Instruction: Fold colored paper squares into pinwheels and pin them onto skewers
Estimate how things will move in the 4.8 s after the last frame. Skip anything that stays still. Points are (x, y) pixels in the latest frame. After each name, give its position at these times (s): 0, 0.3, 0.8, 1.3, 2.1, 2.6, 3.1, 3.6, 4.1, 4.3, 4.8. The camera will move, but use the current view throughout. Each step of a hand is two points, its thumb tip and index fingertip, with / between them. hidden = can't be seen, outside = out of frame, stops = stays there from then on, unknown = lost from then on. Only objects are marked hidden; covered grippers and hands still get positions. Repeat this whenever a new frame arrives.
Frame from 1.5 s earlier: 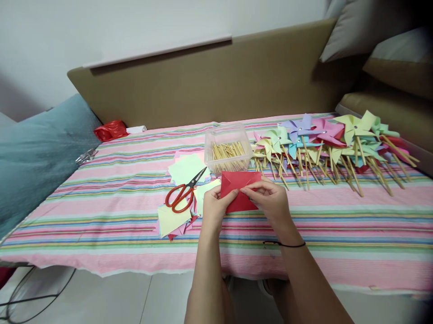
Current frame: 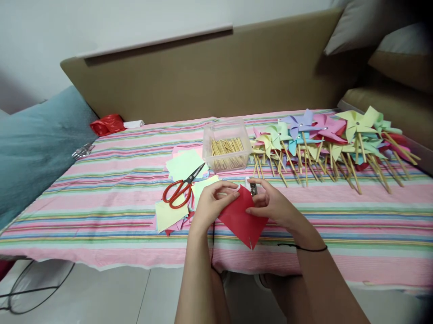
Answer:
red paper pinwheel: (244, 216) (245, 213) (246, 213) (244, 211) (244, 194) (244, 194) (245, 196) (249, 192) stops
left hand: (240, 194)/(239, 189) (242, 193)/(245, 196) (245, 202)/(242, 197) (244, 201)/(241, 195) (247, 184)/(230, 176) (246, 184)/(226, 175) (248, 187)/(227, 174) (233, 180)/(219, 173) (247, 186)/(235, 179) (249, 188)/(236, 179) (247, 189)/(229, 185)
right hand: (247, 209)/(247, 183) (247, 204)/(250, 181) (248, 203)/(250, 180) (245, 201)/(250, 179) (250, 187)/(260, 173) (248, 188)/(259, 172) (248, 189)/(258, 174) (252, 185)/(264, 174) stops

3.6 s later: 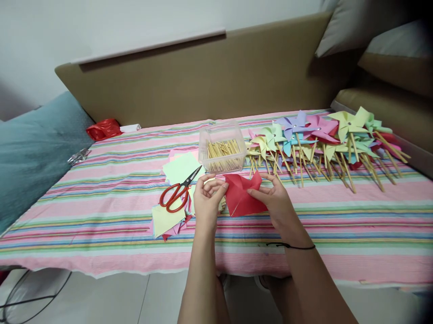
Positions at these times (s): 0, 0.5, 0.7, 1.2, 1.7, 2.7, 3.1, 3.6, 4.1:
left hand: (228, 183)/(214, 176) (242, 189)/(230, 182) (243, 191)/(231, 182) (242, 192)/(224, 189) (244, 190)/(227, 186) (242, 187)/(221, 186) (242, 190)/(221, 185) stops

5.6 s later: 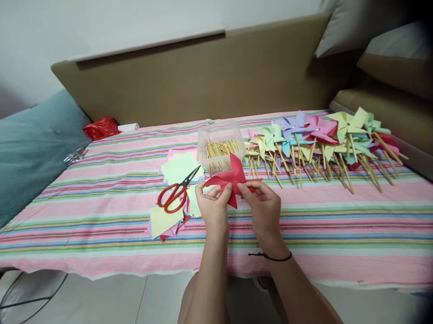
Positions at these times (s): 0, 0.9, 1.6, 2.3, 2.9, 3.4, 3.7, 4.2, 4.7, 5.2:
red paper pinwheel: (234, 180) (237, 180) (238, 181) (247, 182) (251, 181) (252, 183) (252, 186) (248, 199) (244, 202) (221, 192)
left hand: (232, 182)/(209, 183) (235, 183)/(209, 183) (237, 183)/(212, 182) (239, 183)/(230, 182) (244, 195)/(239, 184) (245, 196)/(241, 192) (243, 199)/(245, 196) (243, 199)/(230, 185) (242, 205)/(226, 188) (218, 194)/(196, 183)
right hand: (239, 185)/(242, 187) (239, 185)/(244, 187) (240, 185)/(259, 170) (250, 183)/(260, 172) (253, 180)/(272, 169) (252, 185)/(268, 171) (252, 188)/(265, 172) (248, 201)/(256, 179) (244, 205)/(251, 181) (254, 188)/(251, 191)

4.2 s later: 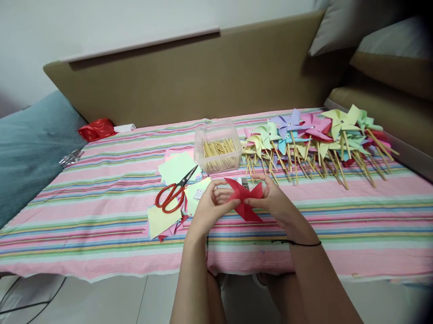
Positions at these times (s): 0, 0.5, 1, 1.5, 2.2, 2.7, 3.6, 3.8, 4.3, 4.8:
red paper pinwheel: (244, 198) (240, 200) (218, 191) (224, 193) (221, 188) (221, 187) (220, 184) (222, 183) stops
small metal pin: hidden hidden hidden hidden hidden hidden (232, 186) (225, 191) (229, 189) (228, 189)
left hand: (238, 197)/(226, 184) (238, 203)/(222, 187) (214, 193)/(192, 183) (221, 192)/(200, 183) (218, 188)/(197, 182) (217, 187)/(195, 182) (219, 187)/(198, 185) (221, 187)/(199, 184) (226, 188)/(201, 183) (226, 189)/(203, 184)
right hand: (244, 200)/(252, 178) (240, 204)/(248, 179) (250, 187)/(247, 190) (245, 185)/(243, 191) (246, 185)/(244, 190) (246, 182)/(245, 187) (233, 188)/(233, 185) (227, 191)/(227, 191) (229, 188)/(230, 190) (230, 188)/(230, 192)

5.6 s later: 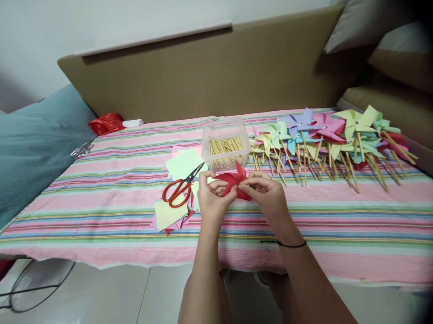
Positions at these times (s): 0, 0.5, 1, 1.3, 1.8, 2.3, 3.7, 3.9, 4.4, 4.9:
red paper pinwheel: (235, 183) (237, 181) (241, 183) (223, 179) (226, 179) (220, 181) (199, 177) (202, 179) (218, 191) (234, 192)
wooden skewer: hidden hidden hidden hidden hidden hidden (222, 139) (229, 127) (232, 182) (238, 185)
left hand: (238, 187)/(216, 179) (237, 183)/(213, 176) (243, 185)/(220, 176) (225, 178)/(203, 176) (231, 180)/(207, 177) (222, 179)/(202, 178) (196, 175)/(189, 172) (198, 174)/(191, 170) (217, 183)/(203, 170) (232, 184)/(214, 170)
right hand: (239, 185)/(240, 185) (242, 181)/(254, 166) (243, 183)/(256, 166) (246, 183)/(245, 179) (235, 188)/(235, 192) (230, 187)/(230, 184) (215, 125)/(218, 134) (227, 120)/(223, 130) (235, 183)/(235, 190) (249, 186)/(245, 196)

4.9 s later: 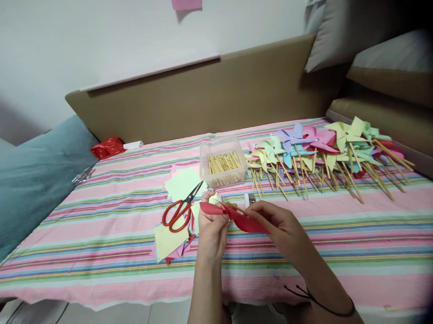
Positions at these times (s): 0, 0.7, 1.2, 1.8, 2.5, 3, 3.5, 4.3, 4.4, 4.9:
red paper pinwheel: (234, 217) (228, 224) (226, 227) (224, 227) (224, 226) (223, 227) (213, 245) (211, 236) (218, 214) (226, 189)
wooden skewer: (237, 210) (239, 217) (240, 218) (240, 219) (240, 219) (237, 222) (233, 231) (230, 227) (234, 223) (247, 212)
left hand: (231, 210)/(213, 193) (229, 212)/(205, 189) (222, 208)/(205, 188) (221, 209)/(208, 198) (226, 216)/(206, 204) (222, 212)/(207, 200) (206, 215)/(203, 197) (207, 213)/(203, 199) (210, 207)/(197, 200) (210, 195)/(205, 198)
right hand: (249, 211)/(246, 221) (244, 218)/(241, 225) (245, 221)/(241, 225) (246, 221)/(241, 220) (250, 223)/(243, 221) (249, 224)/(241, 223) (245, 232)/(236, 234) (241, 230)/(235, 224) (245, 224)/(240, 218) (255, 223)/(255, 231)

